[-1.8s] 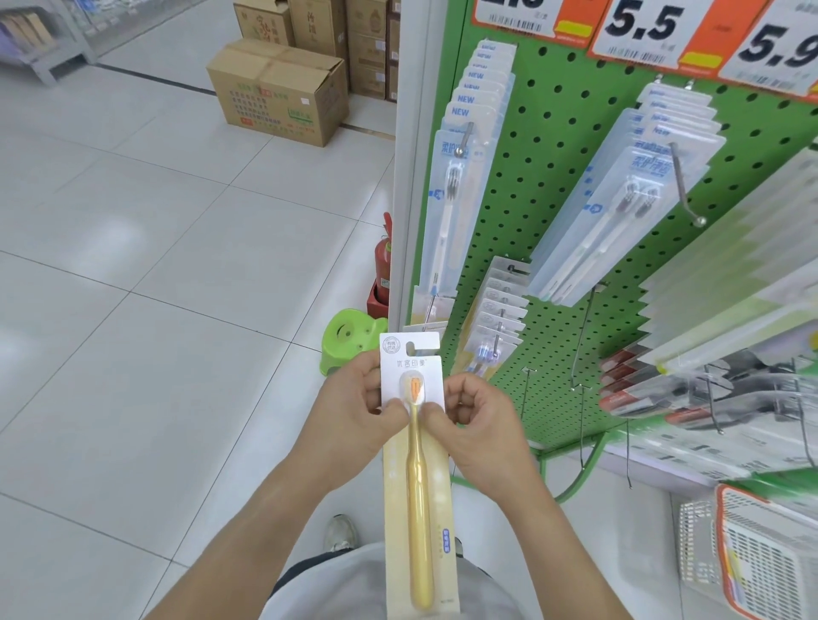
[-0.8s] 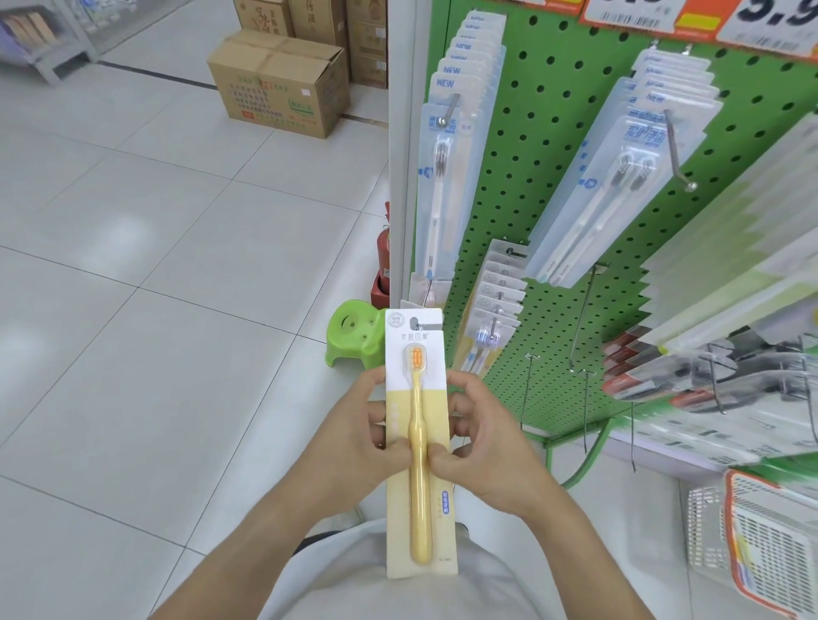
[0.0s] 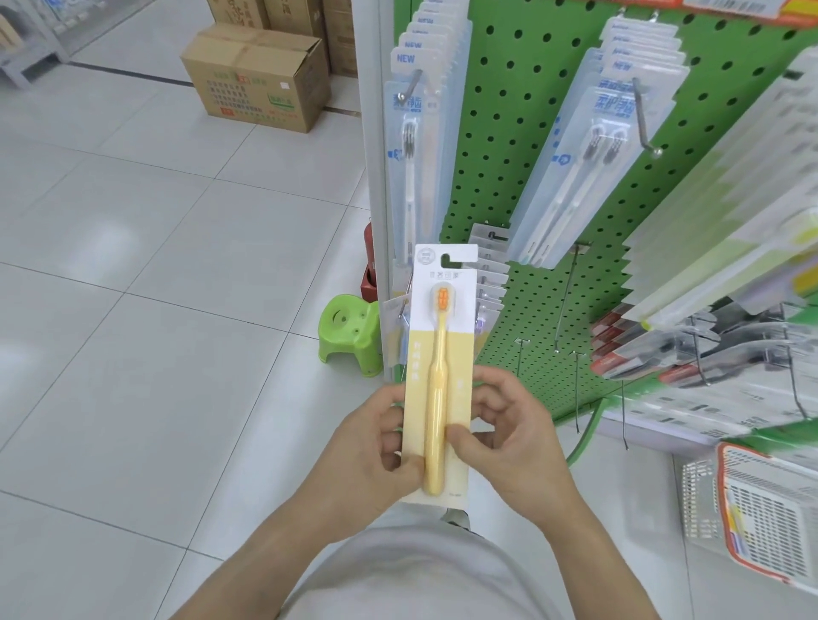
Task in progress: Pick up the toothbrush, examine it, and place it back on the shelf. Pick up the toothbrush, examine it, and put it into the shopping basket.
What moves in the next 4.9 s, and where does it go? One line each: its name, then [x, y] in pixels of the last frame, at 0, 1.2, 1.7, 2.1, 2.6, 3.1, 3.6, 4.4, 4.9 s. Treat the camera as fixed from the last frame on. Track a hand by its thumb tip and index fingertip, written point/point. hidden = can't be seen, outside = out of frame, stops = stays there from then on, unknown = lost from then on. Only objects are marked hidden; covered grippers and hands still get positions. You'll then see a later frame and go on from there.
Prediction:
packaged yellow toothbrush: [438, 373] [402, 390] [423, 416] [446, 435] [412, 450] [411, 452] [408, 447] [383, 417] [397, 474]
left hand: [419, 460]/[433, 402] [411, 412]/[421, 387] [399, 431]/[424, 422] [425, 445]/[444, 436] [400, 374]/[400, 343] [404, 374]/[406, 346] [399, 382]/[392, 354] [393, 419]/[365, 374] [387, 427]/[383, 418]
right hand: [448, 433]/[454, 375] [399, 483]/[405, 420] [433, 411]/[452, 394] [463, 354]/[475, 358] [416, 383]/[419, 358] [420, 404]/[413, 365] [405, 445]/[413, 395] [402, 481]/[403, 440] [425, 559]/[414, 492]

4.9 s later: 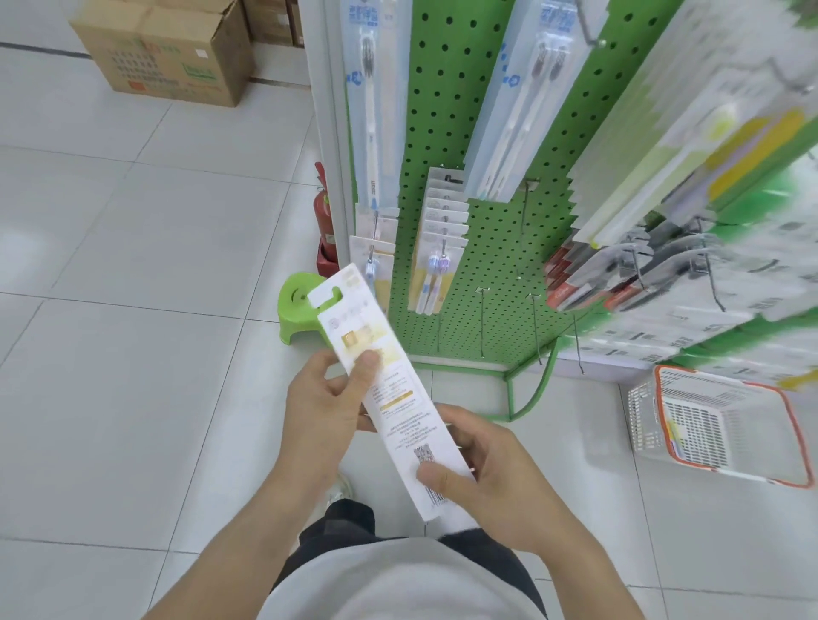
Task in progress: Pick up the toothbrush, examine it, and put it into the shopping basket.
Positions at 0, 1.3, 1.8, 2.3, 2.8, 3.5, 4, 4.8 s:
packaged yellow toothbrush: [391, 394] outside [807, 430] [693, 422] [673, 427] stops
left hand: [374, 356]/[368, 353] outside outside/[813, 421] [715, 427]/[713, 430] [768, 424]/[767, 427] outside [718, 523]/[701, 524] [390, 355]/[384, 352]
right hand: [426, 467]/[409, 408] outside outside [706, 436]/[702, 427] [748, 444]/[745, 440] outside [763, 497]/[742, 486] [461, 356]/[457, 351]

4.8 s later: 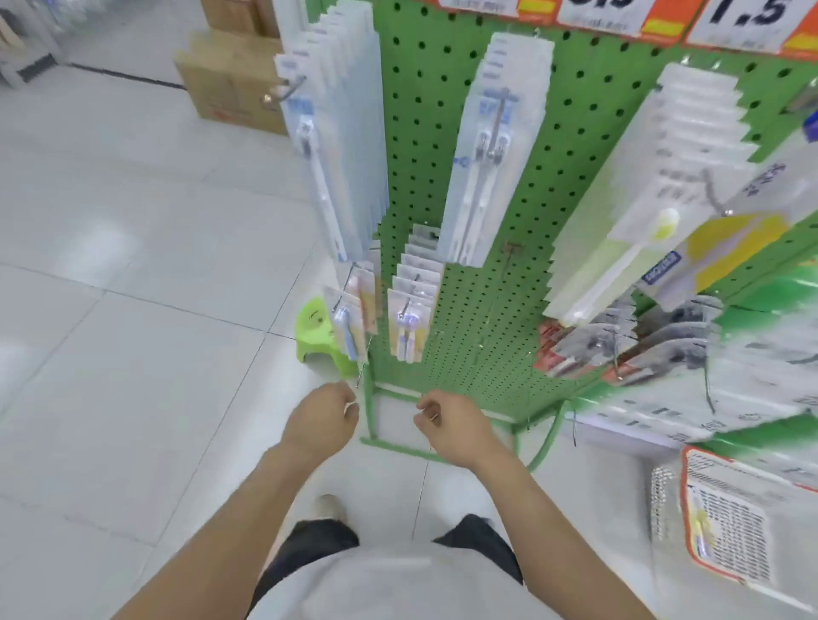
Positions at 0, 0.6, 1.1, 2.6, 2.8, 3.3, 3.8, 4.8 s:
packaged pink toothbrush: [364, 291] [364, 291] [364, 287] [331, 405] [345, 417] [364, 450] [362, 441] [367, 427]
left hand: [350, 401]/[348, 396] [310, 275]/[325, 258] [336, 267]/[333, 266] [292, 308]/[309, 306] [313, 317]/[329, 316] [344, 357]/[364, 326] [342, 370]/[366, 318] [349, 391]/[354, 345]
right hand: [418, 414]/[418, 408] [348, 309]/[355, 287] [352, 299]/[359, 292] [328, 329]/[323, 337] [341, 333]/[344, 345] [369, 364]/[387, 344] [374, 348]/[386, 308] [370, 363]/[391, 316]

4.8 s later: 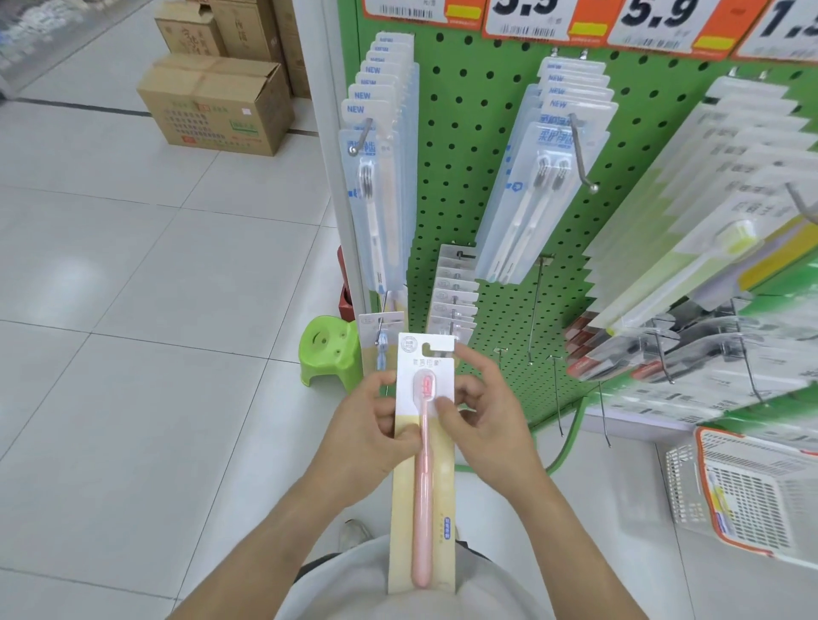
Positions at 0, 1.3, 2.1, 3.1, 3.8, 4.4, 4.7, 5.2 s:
packaged pink toothbrush: [424, 460] [401, 425] [405, 406] [380, 447] [405, 483] [408, 486] [409, 483] [394, 485]
left hand: [416, 430]/[415, 381] [385, 391]/[381, 381] [401, 433]/[408, 415] [368, 427]/[365, 407] [382, 451]/[395, 438] [387, 461]/[401, 443] [388, 465]/[401, 443] [390, 393]/[396, 427]
right hand: [434, 399]/[449, 347] [429, 439]/[415, 421] [436, 462]/[426, 420] [398, 524]/[389, 456] [394, 424]/[422, 386] [399, 387]/[417, 383] [397, 436]/[416, 389] [385, 484]/[386, 387]

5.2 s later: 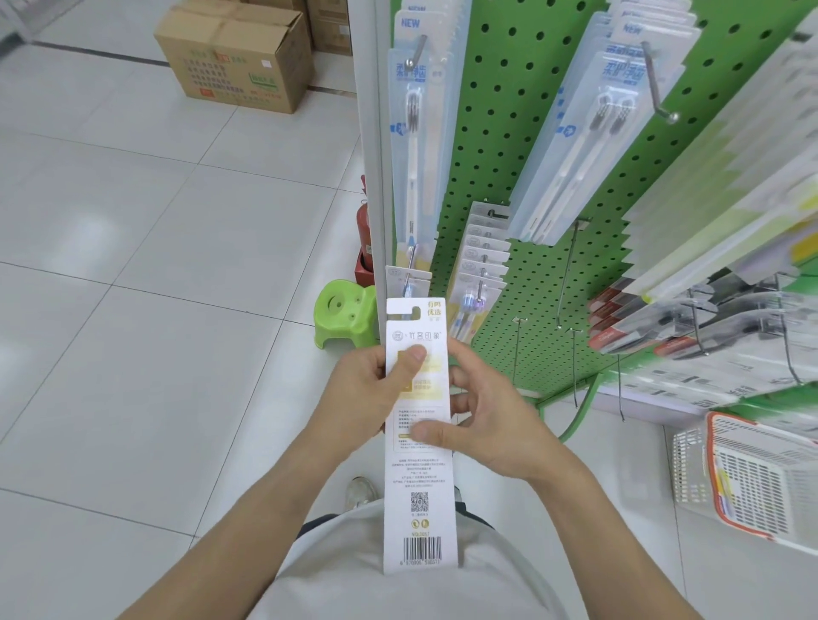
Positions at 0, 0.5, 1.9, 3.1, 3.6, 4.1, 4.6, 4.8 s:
packaged pink toothbrush: [419, 432] [396, 428] [400, 395] [401, 366] [391, 347] [387, 342] [388, 338] [389, 331]
packaged purple toothbrush: hidden hidden hidden hidden hidden [406, 253] [376, 286] [371, 289]
left hand: [419, 344]/[423, 378] [395, 380]/[389, 371] [374, 367]/[392, 358] [406, 322]/[386, 280] [381, 305]/[377, 276] [395, 253]/[393, 239] [386, 244]/[387, 243] [380, 248]/[384, 250]
right hand: [411, 430]/[416, 337] [404, 524]/[392, 399] [394, 413]/[400, 350] [395, 372]/[423, 311] [425, 321]/[420, 326] [419, 315]/[413, 323] [421, 310]/[422, 320] [420, 308]/[421, 320]

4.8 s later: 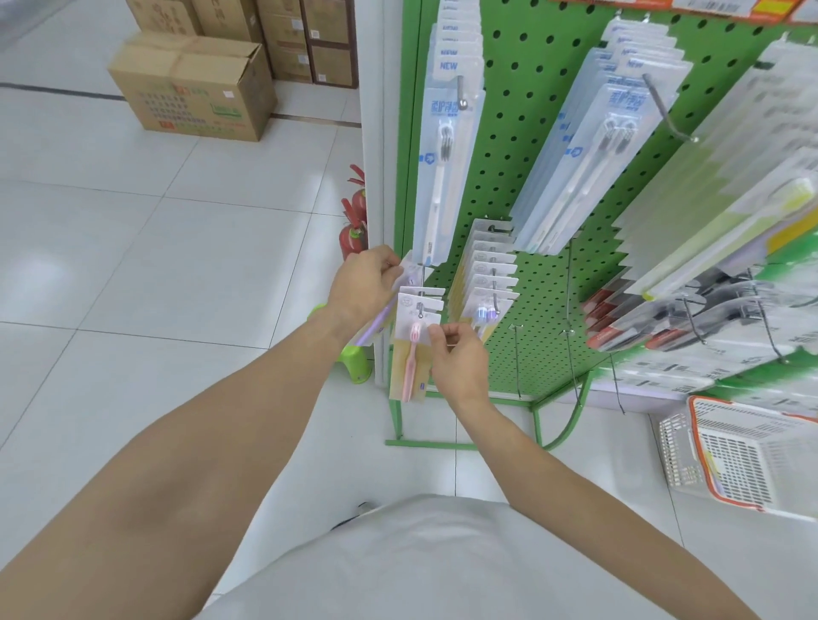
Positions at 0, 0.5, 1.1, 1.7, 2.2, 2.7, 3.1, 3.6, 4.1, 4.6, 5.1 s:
packaged pink toothbrush: [413, 350] [418, 336] [418, 335] [413, 321] [420, 317] [426, 302] [464, 299] stops
packaged purple toothbrush: [385, 311] [410, 278] [359, 335] [361, 375] [376, 390] [383, 395] [397, 403] [419, 422] [435, 427] [450, 428] [454, 399]
left hand: [390, 269]/[393, 271] [393, 269]/[396, 269] [335, 303]/[336, 309] [316, 330]/[330, 336] [327, 337]/[342, 341] [336, 336]/[350, 343] [360, 336]/[367, 331] [386, 364]/[397, 339] [415, 376]/[414, 339] [428, 379]/[420, 343] [432, 381]/[414, 327]
right hand: [436, 325]/[437, 336] [434, 314]/[435, 330] [434, 312]/[436, 326] [430, 335]/[431, 341] [406, 323]/[418, 310] [404, 337]/[423, 303] [395, 363]/[393, 370] [413, 357]/[417, 355] [427, 367]/[433, 352] [451, 398]/[447, 378] [470, 423]/[458, 402]

